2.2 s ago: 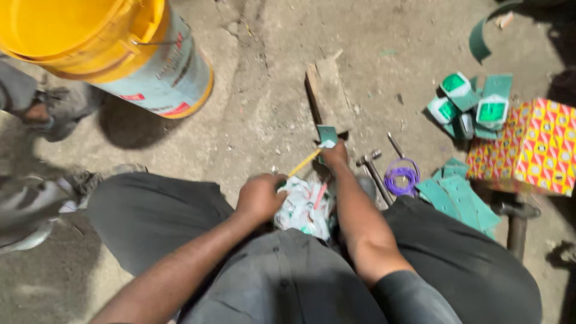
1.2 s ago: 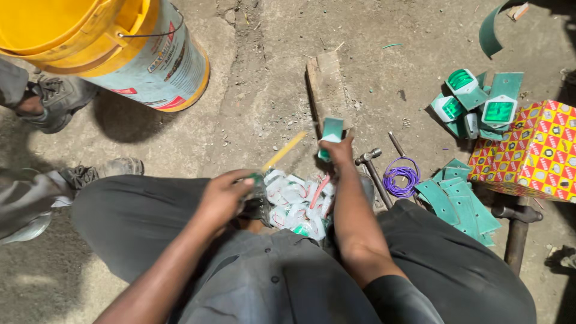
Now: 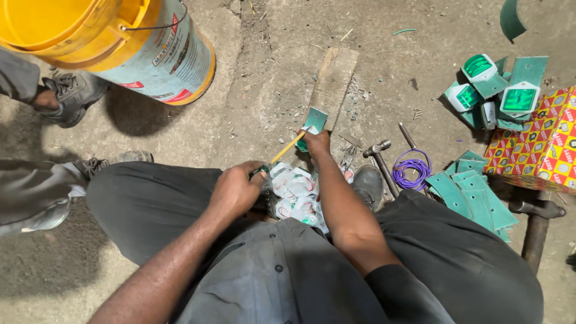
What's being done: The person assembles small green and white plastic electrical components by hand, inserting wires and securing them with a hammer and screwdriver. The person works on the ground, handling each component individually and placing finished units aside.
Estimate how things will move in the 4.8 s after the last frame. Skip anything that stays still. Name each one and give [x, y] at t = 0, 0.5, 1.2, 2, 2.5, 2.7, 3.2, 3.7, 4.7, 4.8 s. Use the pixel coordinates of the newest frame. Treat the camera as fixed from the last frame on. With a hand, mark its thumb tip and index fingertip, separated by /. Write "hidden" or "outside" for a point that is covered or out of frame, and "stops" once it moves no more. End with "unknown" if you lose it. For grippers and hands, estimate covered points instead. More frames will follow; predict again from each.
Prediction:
green and white lamp on green plate: [311, 131] [309, 132] [312, 132] [311, 133] [313, 135] [311, 132] [313, 133] [313, 132] [318, 125] [324, 122]
left hand: [264, 173]/[260, 163] [255, 152]/[260, 156] [266, 170]/[264, 160] [253, 181]/[256, 160] [254, 172]/[257, 161] [259, 177]/[261, 163] [265, 180]/[264, 170] [263, 173]/[258, 163] [268, 169]/[266, 165] [263, 176]/[266, 166]
right hand: [298, 131]/[302, 133] [296, 133]/[308, 134] [297, 134]/[308, 135] [298, 135]/[310, 132] [301, 136]/[310, 135] [299, 136]/[310, 133] [302, 136]/[311, 134] [302, 137]/[317, 132] [307, 131]/[325, 127] [310, 130]/[328, 125]

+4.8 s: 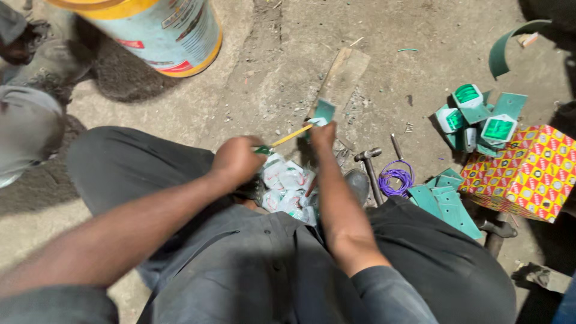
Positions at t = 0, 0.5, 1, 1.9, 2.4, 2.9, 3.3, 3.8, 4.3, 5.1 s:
yellow screwdriver with green handle: [283, 140] [279, 133] [268, 132] [262, 152] [262, 139] [288, 44] [231, 66] [238, 97] [276, 119] [263, 130]
green and white lamp on green plate: [320, 121] [325, 111] [336, 91] [332, 99] [339, 94] [289, 135] [294, 127] [293, 126] [300, 131] [291, 136]
left hand: [262, 160]/[265, 150] [245, 159]/[250, 140] [244, 163]/[241, 148] [233, 173]/[233, 160] [229, 170]/[227, 153] [270, 119]/[263, 109] [262, 121]/[256, 117] [270, 140]/[263, 134] [275, 161]/[271, 156] [240, 150]/[237, 139]
right hand: [305, 126]/[322, 125] [311, 118]/[327, 113] [320, 102]/[344, 95] [316, 109]/[342, 100] [320, 108]/[346, 99] [279, 149]/[286, 139] [327, 116]/[306, 123] [293, 142]/[291, 137] [293, 127]/[297, 125] [292, 121]/[297, 124]

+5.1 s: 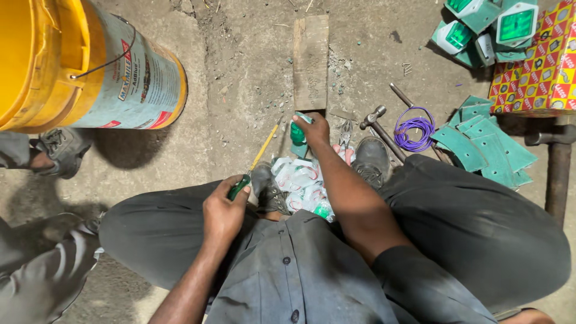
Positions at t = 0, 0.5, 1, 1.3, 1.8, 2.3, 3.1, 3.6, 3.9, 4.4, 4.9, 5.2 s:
yellow screwdriver with green handle: [259, 157] [268, 163] [273, 155] [271, 151] [271, 149] [274, 153] [275, 143] [264, 138] [275, 135] [272, 134] [272, 137] [269, 128]
green and white lamp on green plate: [300, 132] [301, 126] [298, 124] [297, 124] [298, 122] [296, 123] [298, 121] [298, 117] [297, 116] stops
left hand: [246, 188]/[239, 177] [256, 193]/[249, 182] [258, 188]/[250, 176] [252, 180]/[246, 169] [249, 176]/[249, 169] [257, 185]/[251, 171] [257, 168]/[251, 157] [241, 151]/[238, 157] [255, 159]/[253, 150] [250, 158]/[252, 142] [261, 152]/[258, 145] [243, 154]/[241, 146]
right hand: [294, 118]/[302, 117] [290, 127]/[308, 115] [289, 123]/[300, 114] [286, 123]/[299, 115] [286, 123]/[299, 115] [284, 125]/[303, 116] [284, 118]/[301, 116] [286, 120]/[304, 112] [284, 120]/[303, 111] stops

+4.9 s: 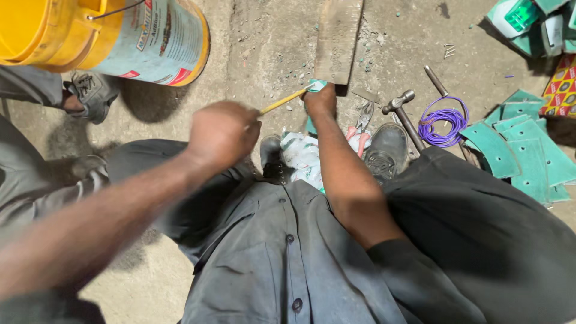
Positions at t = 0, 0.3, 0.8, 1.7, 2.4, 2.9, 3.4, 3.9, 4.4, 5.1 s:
yellow screwdriver with green handle: [274, 106] [276, 98] [271, 101] [264, 101] [271, 124] [274, 117] [273, 125] [277, 124] [275, 124] [269, 115]
left hand: [260, 121]/[258, 113] [246, 123]/[244, 114] [235, 131]/[246, 109] [230, 120]/[231, 112] [257, 142]/[257, 143] [255, 139]/[254, 133] [259, 143]/[256, 130] [253, 148]/[252, 141] [254, 136]/[249, 125] [251, 138]/[254, 130]

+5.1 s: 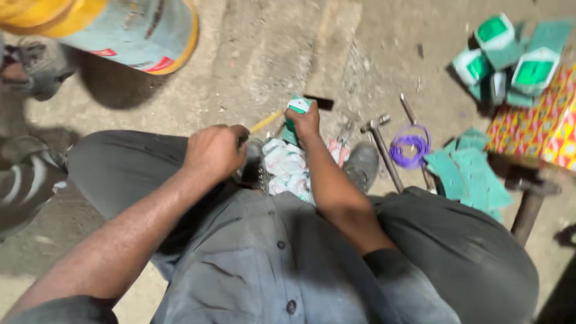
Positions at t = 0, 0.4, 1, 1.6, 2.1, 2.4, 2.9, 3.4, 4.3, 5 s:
yellow screwdriver with green handle: [259, 126] [258, 136] [257, 132] [255, 131] [260, 136] [258, 126] [257, 112] [257, 115] [266, 130] [265, 125]
left hand: [239, 145]/[241, 137] [236, 155]/[235, 146] [233, 153]/[233, 147] [229, 151]/[229, 142] [240, 157]/[241, 150] [236, 154]/[233, 134] [224, 141]/[236, 128] [233, 140]/[239, 128] [234, 149]/[237, 136] [233, 151]/[239, 138]
right hand: [287, 112]/[300, 106] [288, 110]/[302, 96] [288, 109]/[302, 94] [292, 112]/[305, 95] stops

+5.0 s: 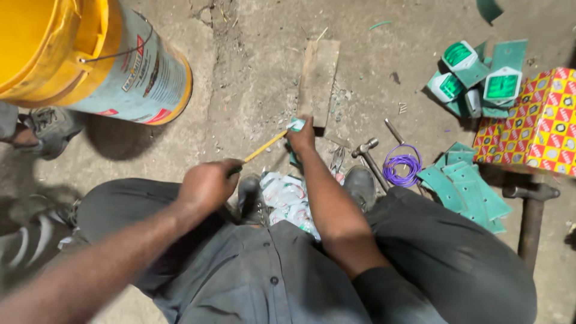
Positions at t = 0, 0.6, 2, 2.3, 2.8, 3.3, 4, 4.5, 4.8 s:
yellow screwdriver with green handle: [259, 150] [256, 149] [258, 145] [256, 160] [261, 159] [263, 161] [244, 161] [241, 144] [247, 146]
green and white lamp on green plate: [296, 128] [295, 129] [301, 128] [299, 133] [302, 129] [301, 130] [312, 144] [293, 144] [373, 111]
left hand: [232, 178]/[236, 164] [229, 175]/[235, 160] [235, 163]/[233, 151] [237, 180]/[235, 169] [241, 180]/[239, 174] [244, 169]/[244, 174] [226, 185]/[219, 172] [225, 169]/[218, 161] [226, 175]/[219, 166]
right hand: [285, 134]/[299, 119] [287, 137]/[302, 121] [291, 133]/[307, 117] [289, 136]/[305, 120] [292, 136]/[306, 120] [293, 135]/[308, 119] [305, 137]/[316, 122] [290, 139]/[294, 122] [366, 110]/[372, 85]

